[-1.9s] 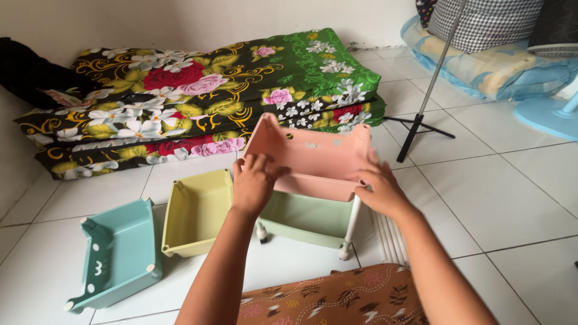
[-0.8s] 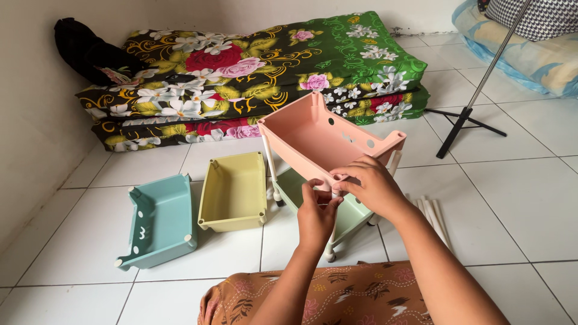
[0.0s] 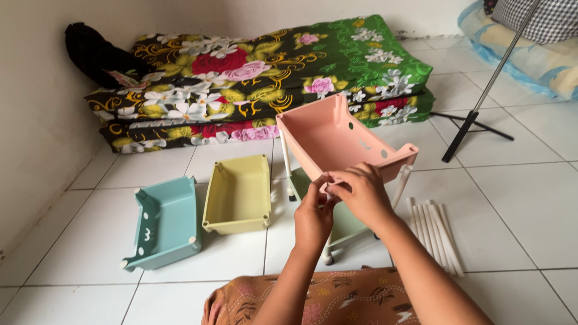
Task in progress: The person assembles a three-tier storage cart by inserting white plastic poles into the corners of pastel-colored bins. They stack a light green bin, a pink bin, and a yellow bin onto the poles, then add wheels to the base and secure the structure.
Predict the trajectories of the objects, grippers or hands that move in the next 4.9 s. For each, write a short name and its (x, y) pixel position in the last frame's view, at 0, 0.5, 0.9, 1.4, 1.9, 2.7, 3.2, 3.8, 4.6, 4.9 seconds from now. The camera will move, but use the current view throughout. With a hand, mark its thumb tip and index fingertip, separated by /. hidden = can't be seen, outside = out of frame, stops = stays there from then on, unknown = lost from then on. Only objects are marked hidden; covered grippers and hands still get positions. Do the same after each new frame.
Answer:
left hand: (335, 199)/(326, 177) (331, 196)/(322, 173) (332, 194)/(323, 173) (330, 197)/(322, 173) (329, 198)/(323, 173) (321, 193)/(313, 169) (314, 193)/(307, 170) (309, 191)/(301, 169) stops
right hand: (331, 188)/(331, 174) (329, 186)/(329, 172) (329, 186)/(330, 173) (328, 186)/(328, 174) (328, 187)/(329, 175) (407, 188)/(430, 162) (393, 182)/(402, 170) (393, 178)/(398, 172) (391, 179)/(400, 158) (390, 180)/(399, 160)

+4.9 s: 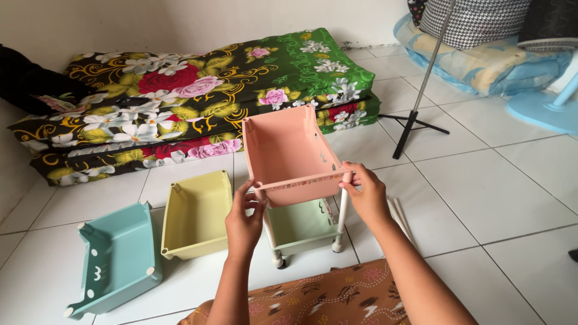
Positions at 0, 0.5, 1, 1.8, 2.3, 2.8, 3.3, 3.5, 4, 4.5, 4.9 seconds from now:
left hand: (265, 202)/(252, 181) (265, 201)/(252, 179) (266, 201)/(253, 179) (266, 199)/(252, 180) (258, 181)/(253, 174) (262, 155)/(246, 155) (263, 158)/(245, 152) (262, 163)/(245, 152) (263, 165)/(246, 151) (264, 166)/(245, 152) (263, 163)/(242, 154)
right hand: (340, 184)/(345, 163) (343, 186)/(346, 165) (344, 187)/(347, 168) (343, 188)/(346, 168) (345, 174)/(351, 159) (328, 152)/(343, 143) (326, 151)/(340, 140) (326, 152)/(339, 141) (326, 153)/(335, 148) stops

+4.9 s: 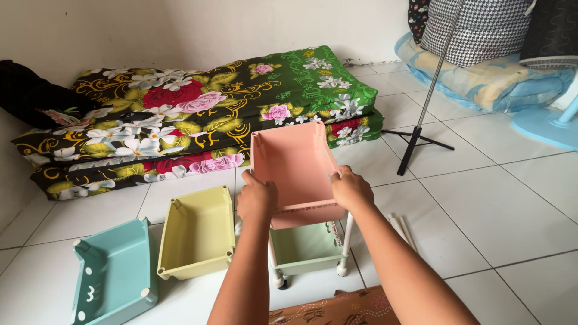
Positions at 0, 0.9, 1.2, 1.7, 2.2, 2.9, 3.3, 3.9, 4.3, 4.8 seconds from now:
right hand: (335, 175)/(342, 170) (331, 182)/(342, 179) stops

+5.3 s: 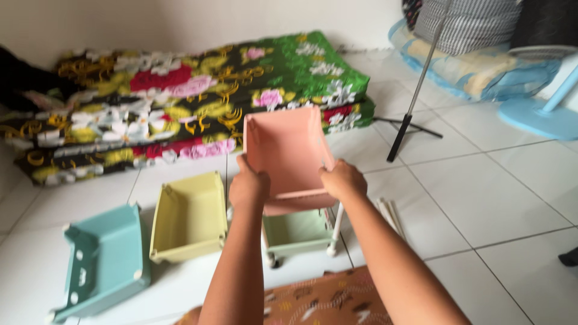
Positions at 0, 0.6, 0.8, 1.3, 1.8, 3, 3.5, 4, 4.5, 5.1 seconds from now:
white plastic pole: hidden hidden hidden hidden hidden (360, 228) (372, 215) (335, 224) (342, 228) (327, 220)
bunch of white plastic poles: (391, 219) (391, 219) (391, 219) (391, 219) (391, 219) (391, 219) (391, 219) (391, 219) (400, 212) (388, 211)
left hand: (260, 174)/(244, 157) (259, 174)/(244, 158) (258, 168)/(243, 158) (335, 170)/(325, 154) (378, 214)/(388, 202) (362, 248)/(360, 241) (369, 240)/(364, 234) (343, 250)/(335, 246) (345, 254)/(339, 250) (332, 241)/(328, 244)
right hand: (321, 170)/(336, 171) (321, 169)/(333, 170) (324, 164)/(334, 162) (356, 170)/(350, 167) (368, 250)/(381, 239) (360, 246)/(367, 246) (369, 232)/(371, 233) (368, 243)/(375, 244) (370, 240)/(396, 232) (369, 243)/(391, 234)

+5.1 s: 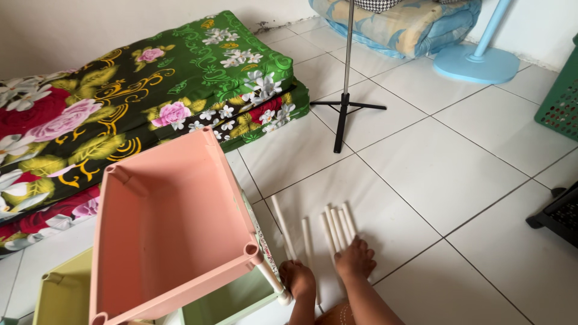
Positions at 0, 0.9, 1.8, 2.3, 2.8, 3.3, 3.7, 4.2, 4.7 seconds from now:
pink plastic bin: (172, 227) (172, 227) (172, 227) (172, 227) (172, 227) (172, 227) (172, 227) (172, 227) (183, 215)
white plastic pole: (286, 237) (315, 215) (225, 139) (223, 152) (223, 152) (228, 153) (243, 154) (244, 158) (235, 163)
bunch of white plastic poles: (343, 237) outside stops
left hand: (297, 260)/(294, 264) (323, 248)/(316, 248) (267, 220)/(257, 214) (268, 225)/(258, 221) (267, 226)/(261, 221) (267, 227)/(257, 221) (269, 226)/(258, 222) (266, 232)/(258, 220) (240, 225)/(234, 229)
right hand: (337, 255)/(358, 236) (326, 253)/(322, 238) (269, 232)/(269, 212) (268, 234)/(271, 212) (269, 235)/(270, 215) (269, 235)/(270, 216) (270, 235)/(272, 216) (276, 231)/(267, 197) (223, 171)/(227, 172)

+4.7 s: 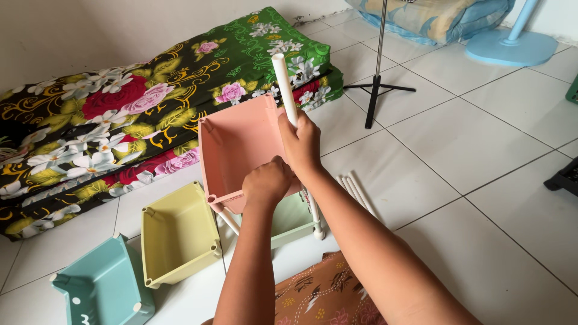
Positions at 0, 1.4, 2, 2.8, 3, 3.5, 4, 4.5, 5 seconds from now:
bunch of white plastic poles: (359, 199) (359, 199) (359, 199) (359, 199) (359, 199) (359, 199) (359, 199) (363, 187) (366, 180)
left hand: (285, 164)/(278, 170) (282, 165)/(280, 177) (286, 166)/(280, 176) (282, 165)/(279, 177) (283, 165)/(280, 176) (280, 151)/(275, 143) (357, 206)/(360, 188) (344, 229)/(336, 219) (347, 226)/(343, 217)
right hand: (281, 113)/(282, 117) (285, 121)/(293, 135) (283, 119)/(286, 133) (284, 117)/(287, 132) (284, 118)/(285, 131) (322, 133)/(328, 125) (361, 213)/(373, 202) (354, 223)/(361, 215) (355, 223)/(359, 218)

